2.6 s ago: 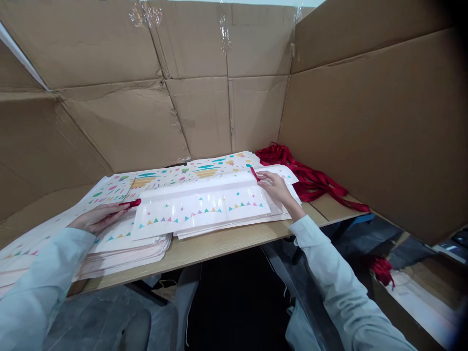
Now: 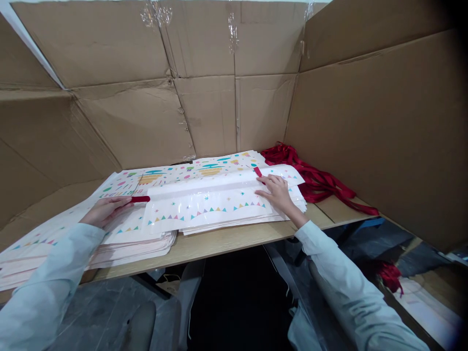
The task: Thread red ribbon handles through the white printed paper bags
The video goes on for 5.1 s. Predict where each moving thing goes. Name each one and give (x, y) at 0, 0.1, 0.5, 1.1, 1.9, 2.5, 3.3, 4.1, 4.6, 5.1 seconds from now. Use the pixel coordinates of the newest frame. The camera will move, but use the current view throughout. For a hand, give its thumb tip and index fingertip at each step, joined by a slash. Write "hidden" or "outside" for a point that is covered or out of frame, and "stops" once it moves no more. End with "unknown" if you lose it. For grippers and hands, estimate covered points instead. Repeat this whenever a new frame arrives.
left hand: (131, 200)/(134, 197) (131, 200)/(134, 196) (128, 198)/(131, 194) (263, 201)/(264, 188) (265, 199)/(268, 185) (264, 200)/(266, 185) (264, 198)/(259, 177) (265, 196)/(256, 173) (217, 176)/(218, 171) (145, 207)/(149, 207)
right hand: (257, 190)/(257, 180) (256, 190)/(257, 179) (256, 190)/(262, 176) (260, 178)/(264, 182) (259, 177)/(260, 180) (270, 169)/(267, 171) (268, 176)/(269, 186) (261, 184)/(272, 188) (266, 176)/(270, 190) (264, 180)/(267, 181)

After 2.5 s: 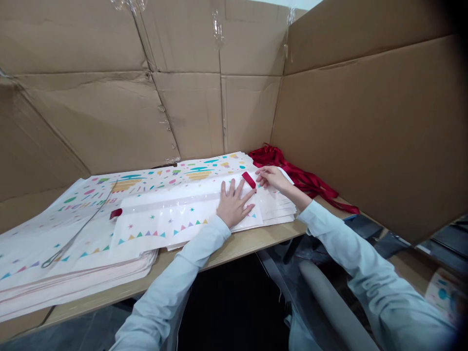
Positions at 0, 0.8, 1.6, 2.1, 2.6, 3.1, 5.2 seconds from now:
white printed paper bag: (186, 212) (187, 211) (189, 209) (196, 210) (202, 206) (201, 206) (196, 210)
red ribbon handle: (249, 179) (250, 181) (249, 178) (251, 179) (246, 170) (247, 172) (249, 176)
left hand: (254, 205)/(256, 190) (255, 204)/(248, 181) (255, 201)/(245, 177) (203, 182)/(205, 176) (117, 223)/(123, 221) (125, 219)/(121, 213) unknown
right hand: (259, 173)/(256, 175) (257, 180)/(258, 190) (251, 188)/(261, 192) (256, 180)/(260, 194) (254, 184)/(256, 185) (251, 181)/(256, 182) (251, 184)/(254, 180)

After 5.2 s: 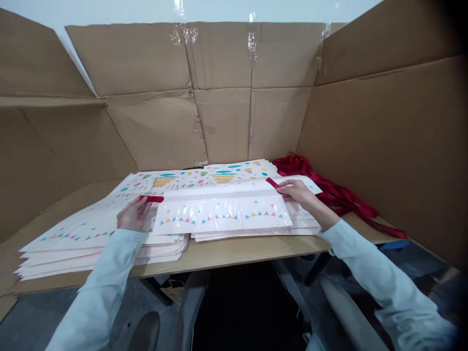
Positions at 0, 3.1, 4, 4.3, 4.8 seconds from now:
right hand: (275, 191)/(278, 187) (278, 201)/(280, 197) (278, 192)/(279, 194) (274, 197)/(275, 191) (274, 185)/(275, 181)

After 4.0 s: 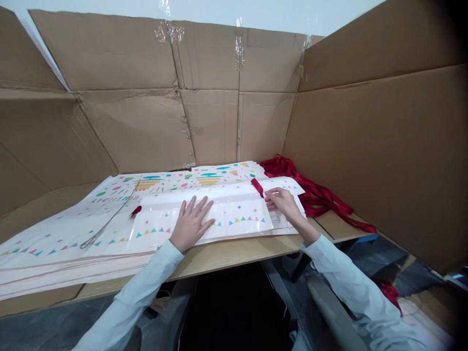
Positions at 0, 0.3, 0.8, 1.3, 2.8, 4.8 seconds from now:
white printed paper bag: (205, 212) (202, 212) (201, 214) (221, 206) (239, 200) (221, 209)
red ribbon handle: (257, 186) (257, 186) (259, 191) (267, 178) (294, 183) (160, 212)
white printed paper bag: (91, 220) (91, 220) (91, 220) (91, 220) (91, 220) (58, 238)
thin metal threading wire: (114, 215) (114, 215) (114, 215) (114, 215) (114, 215) (101, 217)
left hand: (213, 220)/(213, 202) (213, 221)/(213, 203) (213, 225)/(214, 206) (229, 208)/(226, 192) (243, 210)/(242, 192) (69, 251)/(81, 245)
right hand: (265, 193)/(266, 196) (262, 199)/(262, 192) (261, 187)/(262, 182) (270, 194)/(275, 195) (293, 197)/(292, 196) (147, 239)/(148, 240)

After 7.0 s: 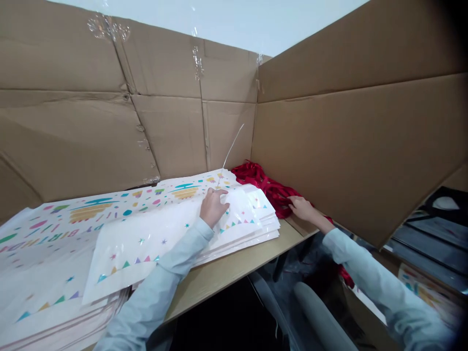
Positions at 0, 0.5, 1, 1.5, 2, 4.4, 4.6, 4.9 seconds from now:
white printed paper bag: (175, 229) (168, 232) (169, 232) (170, 230) (189, 228) stops
thin metal threading wire: (230, 151) (231, 167) (231, 168) (232, 169) (241, 166) (146, 130) (137, 131) (119, 134)
red ribbon handle: hidden hidden (292, 189) (281, 182) (250, 158) (231, 185) (225, 184) (211, 182)
left hand: (226, 204)/(227, 193) (227, 207)/(226, 196) (227, 206)/(227, 197) (227, 206)/(227, 197) (224, 172)/(244, 183) (159, 160)/(159, 162) unknown
right hand: (290, 203)/(285, 199) (284, 203)/(277, 202) (288, 185)/(288, 188) (281, 178)/(281, 181) (245, 149)/(247, 156) (291, 155)/(292, 155) unknown

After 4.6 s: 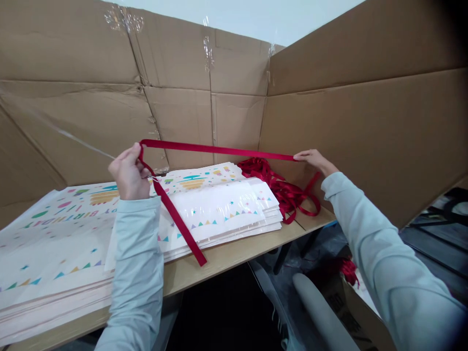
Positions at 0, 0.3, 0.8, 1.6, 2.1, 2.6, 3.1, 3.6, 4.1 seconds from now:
thin metal threading wire: (151, 121) (135, 123) (186, 133) (219, 137) (216, 138) (289, 127) (288, 178) (275, 177) (276, 176)
red ribbon handle: (230, 176) (217, 174) (200, 158) (252, 147) (240, 182) (238, 189) (235, 193) (236, 187) (237, 191)

